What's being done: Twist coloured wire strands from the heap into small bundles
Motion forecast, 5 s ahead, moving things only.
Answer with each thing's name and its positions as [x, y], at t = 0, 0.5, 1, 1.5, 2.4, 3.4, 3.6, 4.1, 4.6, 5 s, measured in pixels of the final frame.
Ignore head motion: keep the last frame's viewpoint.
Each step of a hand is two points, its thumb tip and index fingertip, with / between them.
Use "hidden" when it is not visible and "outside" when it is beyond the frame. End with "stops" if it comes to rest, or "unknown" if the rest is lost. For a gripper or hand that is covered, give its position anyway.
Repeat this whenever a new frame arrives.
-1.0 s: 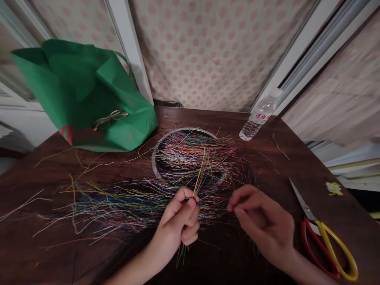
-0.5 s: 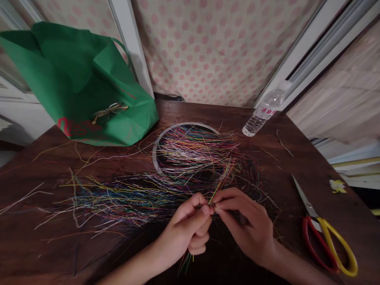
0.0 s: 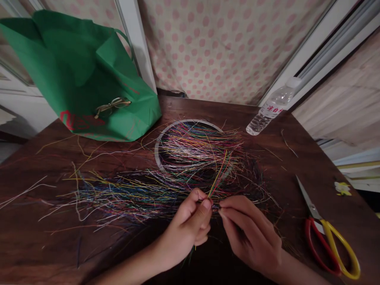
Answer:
small bundle of coloured wire strands: [210, 199] [210, 200] [218, 218] [236, 252] [218, 221] [218, 214] [229, 235] [213, 218] [215, 214] [235, 250]
left hand: [213, 199]/[207, 208] [212, 200]/[209, 212] [216, 229]/[220, 230] [216, 256]/[228, 261] [202, 230]/[211, 240] [209, 223]/[218, 222] [218, 239]/[218, 251] [206, 228]/[215, 226] [208, 222]/[211, 233] [219, 255]/[223, 262]
right hand: [226, 215]/[220, 215] [228, 219]/[220, 218] [232, 244]/[221, 235] [228, 230]/[234, 234] [233, 261]/[227, 259] [235, 257]/[223, 248] [241, 262]/[242, 262] [210, 223]/[214, 220] [224, 241]/[217, 238] [236, 262]/[240, 257]

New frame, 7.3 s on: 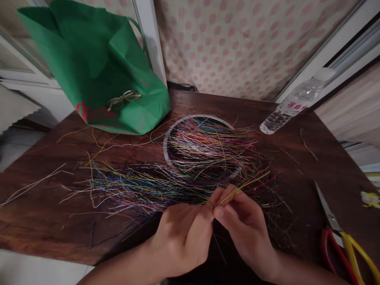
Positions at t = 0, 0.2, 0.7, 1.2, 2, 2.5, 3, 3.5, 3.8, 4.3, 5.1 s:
small bundle of coloured wire strands: [217, 206] [221, 204] [211, 207] [211, 209] [210, 205] [213, 206] [221, 211] [212, 207] [205, 197] [215, 203] [214, 209]
left hand: [207, 219]/[217, 220] [211, 223]/[219, 218] [206, 211]/[205, 224] [212, 210]/[205, 216] [208, 207]/[203, 213] [210, 207]/[208, 221] [207, 226]/[221, 226] [204, 218]/[214, 225] [198, 204]/[198, 217] [209, 212]/[217, 212] [209, 212]/[206, 227]
right hand: [217, 208]/[221, 215] [217, 205]/[222, 213] [215, 214]/[210, 204] [214, 221]/[211, 214] [214, 212]/[214, 208] [213, 213]/[221, 214] [215, 211]/[219, 217] [213, 207]/[214, 209] [220, 212]/[218, 221] [225, 214]/[215, 218] [215, 198]/[218, 206]

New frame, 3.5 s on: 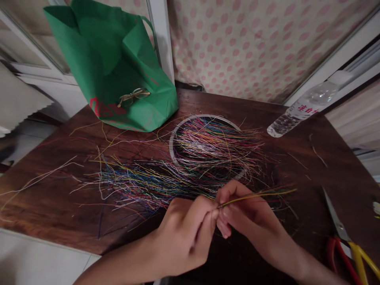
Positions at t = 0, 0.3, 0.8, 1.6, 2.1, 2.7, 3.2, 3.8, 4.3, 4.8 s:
small bundle of coloured wire strands: [220, 206] [213, 195] [223, 202] [222, 207] [227, 215] [217, 196] [233, 233] [219, 203] [228, 210] [226, 210]
left hand: [212, 216]/[221, 224] [206, 201]/[205, 214] [216, 210]/[223, 211] [217, 210]/[213, 224] [226, 212]/[223, 221] [216, 195]/[208, 206] [227, 233]/[224, 245] [215, 207]/[214, 218] [219, 220]/[228, 225] [217, 219]/[222, 225]
right hand: [221, 206]/[221, 208] [227, 211]/[225, 220] [232, 214]/[223, 217] [222, 197]/[225, 205] [231, 227]/[238, 230] [236, 220]/[225, 226] [229, 214]/[235, 225] [239, 232]/[234, 231] [234, 225]/[228, 230] [229, 215]/[231, 223]

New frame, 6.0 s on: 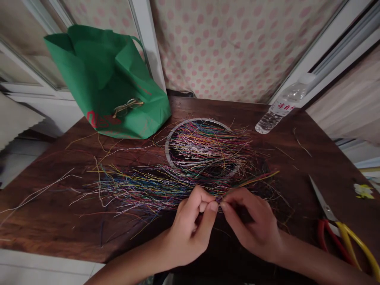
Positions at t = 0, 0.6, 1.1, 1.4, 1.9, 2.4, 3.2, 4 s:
small bundle of coloured wire strands: [218, 200] [226, 213] [217, 195] [215, 191] [218, 202] [215, 197] [220, 193] [325, 207]
left hand: [213, 206]/[214, 213] [221, 217]/[223, 224] [217, 194]/[209, 201] [211, 194]/[208, 206] [213, 208]/[214, 216] [216, 196]/[206, 204] [217, 193]/[209, 203] [280, 241]/[300, 240]
right hand: [224, 203]/[224, 207] [228, 210]/[230, 214] [223, 208]/[220, 210] [224, 202]/[221, 196] [221, 204]/[218, 205] [220, 201]/[217, 200] [264, 160]/[253, 170] unknown

